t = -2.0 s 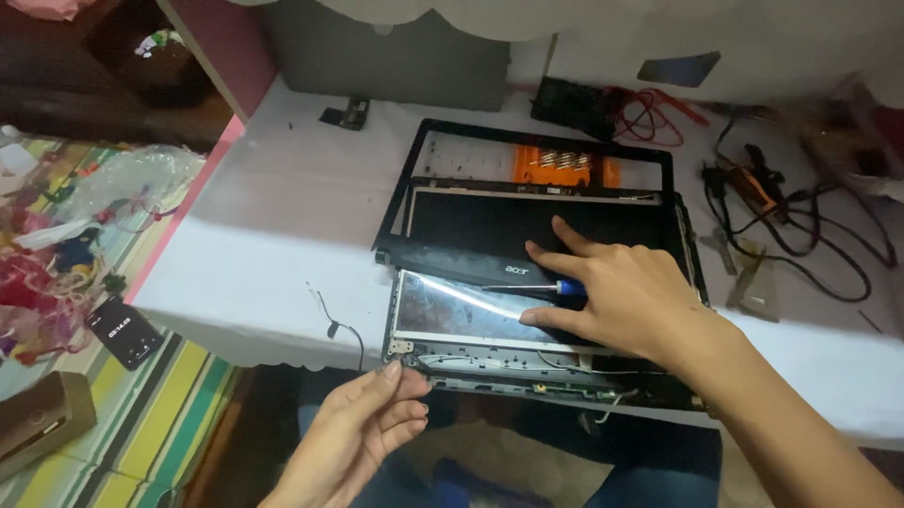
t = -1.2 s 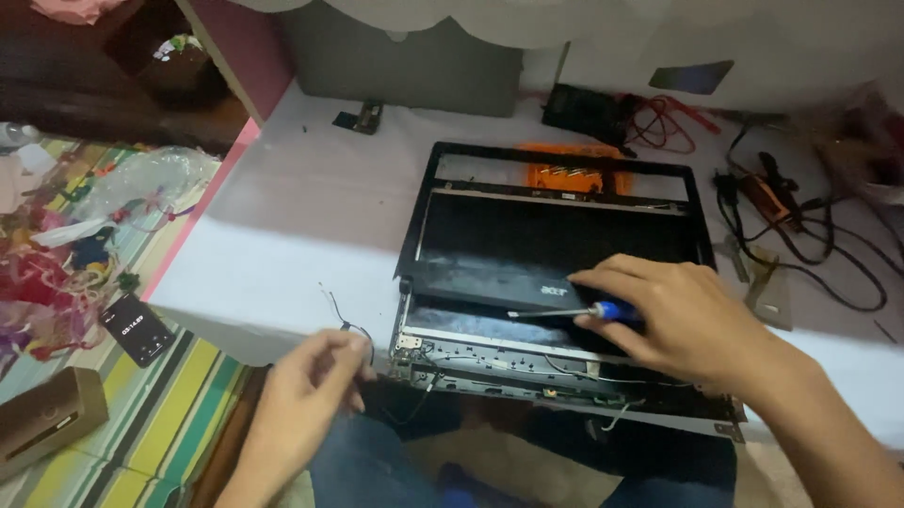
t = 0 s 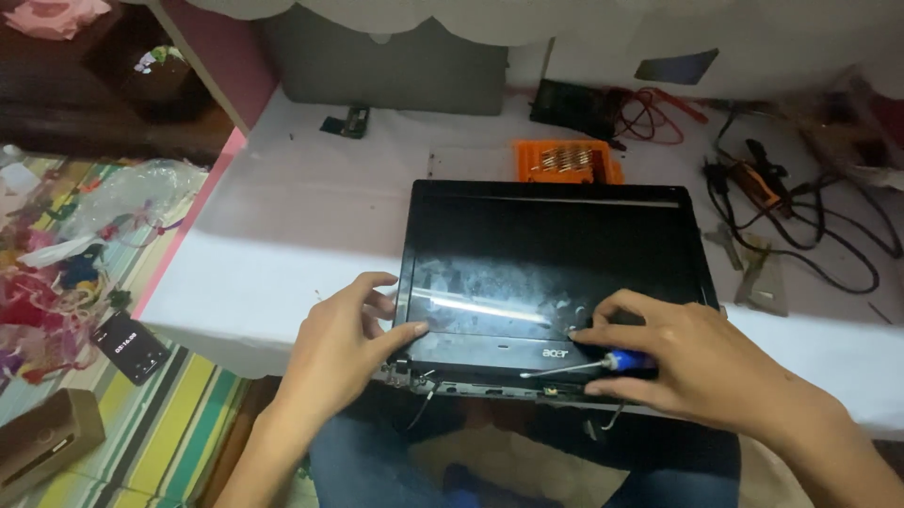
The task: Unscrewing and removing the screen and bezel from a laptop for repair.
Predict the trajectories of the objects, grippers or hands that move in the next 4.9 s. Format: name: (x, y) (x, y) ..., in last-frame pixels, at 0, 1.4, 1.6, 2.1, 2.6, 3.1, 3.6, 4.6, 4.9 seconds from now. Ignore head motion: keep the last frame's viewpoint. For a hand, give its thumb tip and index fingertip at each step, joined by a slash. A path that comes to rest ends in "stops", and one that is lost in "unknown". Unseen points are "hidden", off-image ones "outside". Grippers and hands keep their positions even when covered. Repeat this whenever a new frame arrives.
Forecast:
blue-handled screwdriver: (607, 363) (770, 390) (783, 383) (774, 348) (826, 342) (802, 311) (788, 289) (717, 448) (666, 448)
left hand: (422, 328)/(390, 286) (422, 351)/(406, 295) (419, 344)/(407, 298) (422, 335)/(406, 326) (405, 300)/(403, 323) (415, 280)/(431, 283) (410, 271)/(430, 280) (398, 260)/(419, 236) (437, 317)/(415, 259)
right hand: (594, 383)/(584, 341) (732, 394)/(740, 387) (730, 393)/(733, 374) (734, 349)/(738, 392) (775, 344)/(758, 360) (768, 298)/(747, 344) (756, 285)/(732, 302) (689, 381)/(670, 363) (654, 401)/(635, 383)

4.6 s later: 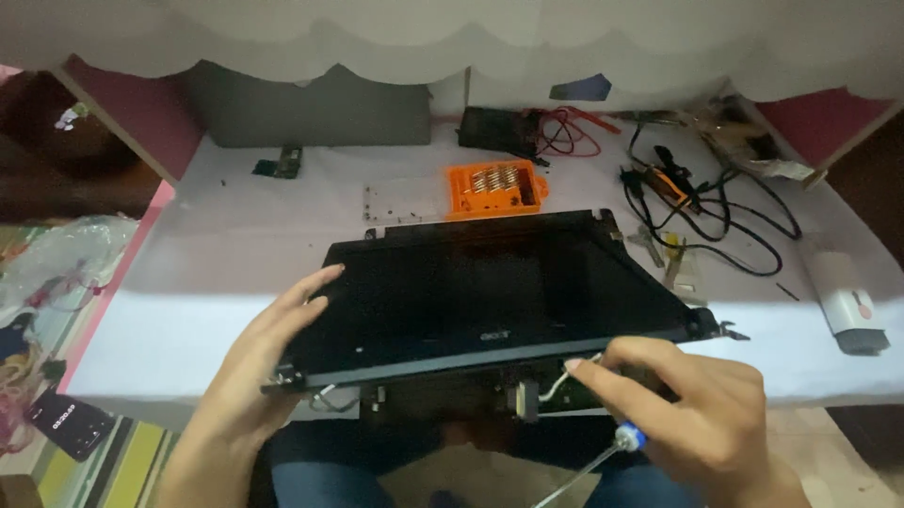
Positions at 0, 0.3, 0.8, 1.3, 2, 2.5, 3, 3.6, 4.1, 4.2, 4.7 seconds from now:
black Acer screen bezel: (483, 299) (475, 303) (472, 296) (480, 295) (482, 282) (466, 285) (475, 294) stops
blue-handled screwdriver: (623, 442) (593, 447) (589, 445) (617, 444) (633, 437) (569, 417) (560, 455) (610, 390) (588, 403) (580, 408) (565, 394)
left hand: (321, 298)/(348, 270) (371, 348)/(350, 292) (482, 406)/(473, 340) (498, 389)/(488, 340) (496, 371)/(487, 334) (511, 362)/(482, 364) (506, 385)/(493, 343) (498, 393)/(499, 338) (494, 390)/(496, 338) (495, 391)/(496, 339) (471, 401)/(504, 345)
right hand: (598, 382)/(578, 367) (581, 404)/(560, 389) (570, 414)/(558, 393) (591, 418)/(588, 394) (594, 407)/(595, 381) (553, 388)/(556, 378) (563, 434)/(551, 389) (603, 378)/(585, 344) (591, 368)/(580, 349) (590, 370)/(578, 353) (596, 377)/(560, 341)

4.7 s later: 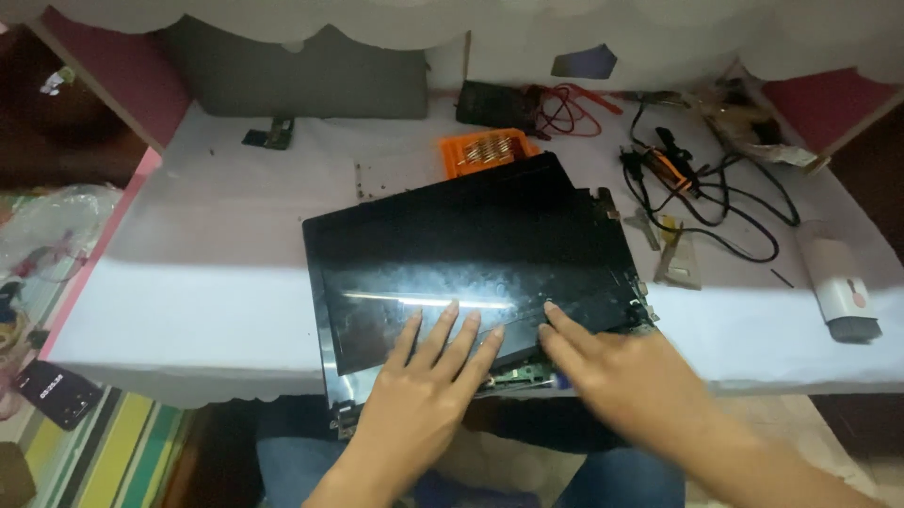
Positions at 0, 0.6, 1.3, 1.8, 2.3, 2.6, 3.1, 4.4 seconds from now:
black Acer screen bezel: (466, 277) (464, 280) (464, 280) (463, 279) (465, 280) (466, 278) (457, 258) (452, 240)
blue-handled screwdriver: (557, 380) (635, 378) (637, 398) (649, 406) (647, 399) (638, 393) (613, 383) (733, 360)
left hand: (461, 385)/(496, 328) (507, 369)/(492, 341) (511, 364)/(497, 319) (508, 361)/(497, 319) (510, 361)/(497, 320) (509, 360)/(497, 318) (500, 335)/(488, 294) (488, 320)/(477, 280)
right hand: (588, 362)/(553, 326) (631, 401)/(628, 366) (644, 425)/(635, 387) (661, 436)/(648, 398) (657, 426)/(647, 392) (645, 418)/(638, 382) (597, 389)/(590, 346) (689, 352)/(654, 339)

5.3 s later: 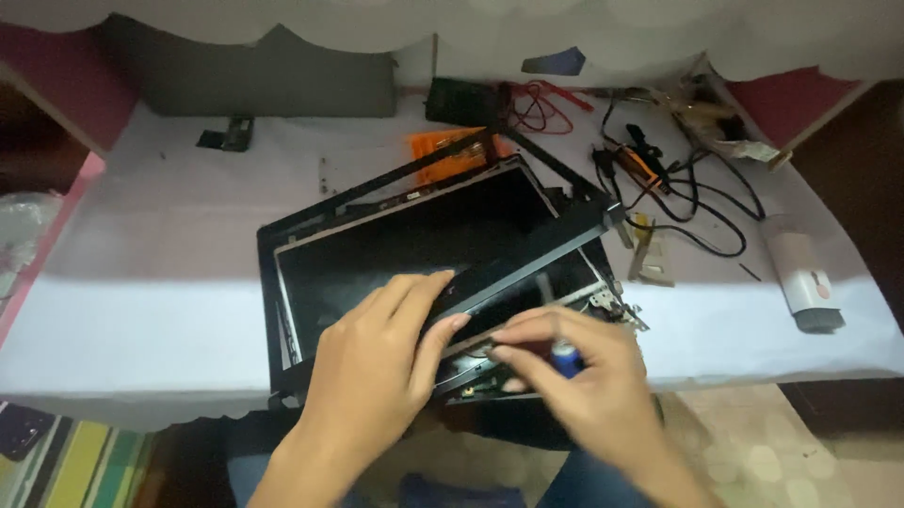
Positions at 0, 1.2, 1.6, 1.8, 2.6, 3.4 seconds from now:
black Acer screen bezel: (424, 243) (433, 268) (427, 271) (433, 282) (441, 293) (438, 283)
laptop screen panel in its lid: (431, 278) (431, 278) (431, 278) (431, 278) (442, 298) (437, 290)
blue-handled screwdriver: (564, 350) (474, 444) (460, 460) (469, 478) (667, 343) (643, 325)
left hand: (452, 315)/(448, 273) (450, 372)/(451, 317) (440, 376)/(447, 319) (454, 389)/(462, 337) (460, 394)/(473, 359) (386, 429)/(439, 350)
right hand: (503, 358)/(495, 345) (486, 437)/(488, 428) (472, 449)/(479, 438) (475, 463)/(488, 452) (613, 348)/(608, 325) (604, 335)/(617, 305)

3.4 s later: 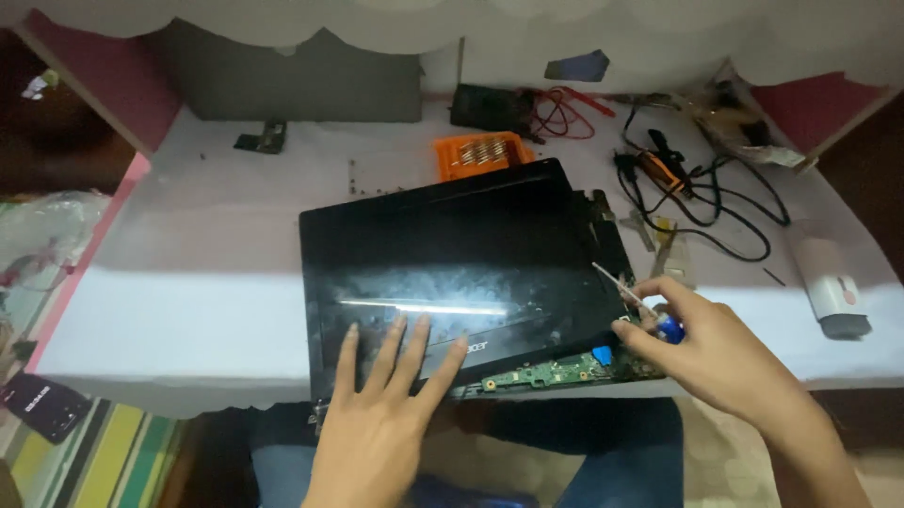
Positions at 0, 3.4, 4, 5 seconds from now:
blue-handled screwdriver: (661, 320) hidden (475, 410) (485, 410)
left hand: (408, 416)/(459, 339) (352, 416)/(370, 358) (352, 423)/(385, 365) (421, 400)/(387, 390)
right hand: (622, 329)/(635, 301) (430, 502)/(413, 493) (433, 406)/(435, 393) (452, 424)/(449, 419)

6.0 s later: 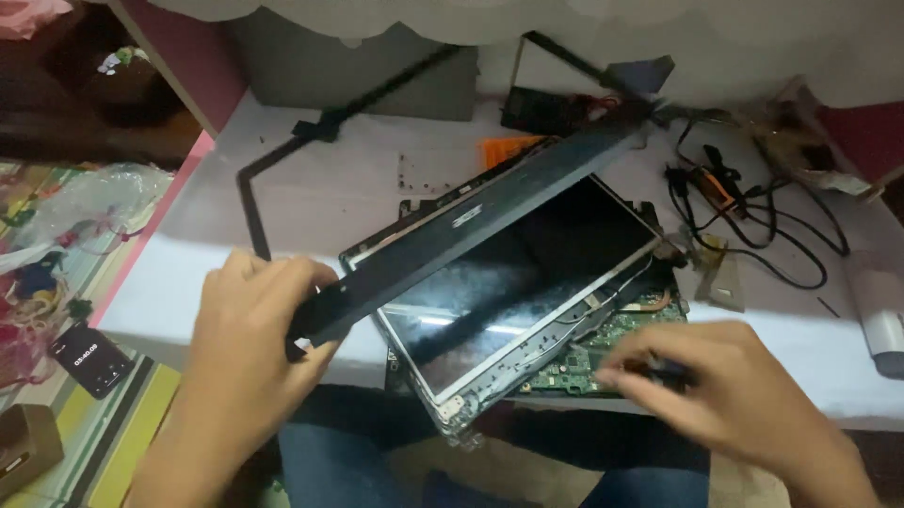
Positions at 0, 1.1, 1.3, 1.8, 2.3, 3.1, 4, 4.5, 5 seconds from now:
black Acer screen bezel: (431, 158) (397, 237) stops
blue-handled screwdriver: (658, 373) (614, 284) (630, 286) (621, 311) (611, 328) (637, 331) (671, 307) (703, 277) (701, 306)
left hand: (343, 329)/(334, 293) (448, 390)/(454, 383) (430, 379)/(435, 355) (406, 379)/(429, 361) (400, 392)/(431, 356) (458, 401)/(487, 336) (447, 401)/(492, 341) (467, 401)/(492, 354) (456, 410)/(462, 364)
right hand: (608, 383)/(602, 373) (591, 309)/(591, 299) (601, 311)/(601, 299) (631, 320)/(600, 323) (624, 322)/(598, 317) (658, 325)/(616, 322) (687, 306)/(654, 308) (689, 305)/(668, 294) (702, 317)/(661, 314)

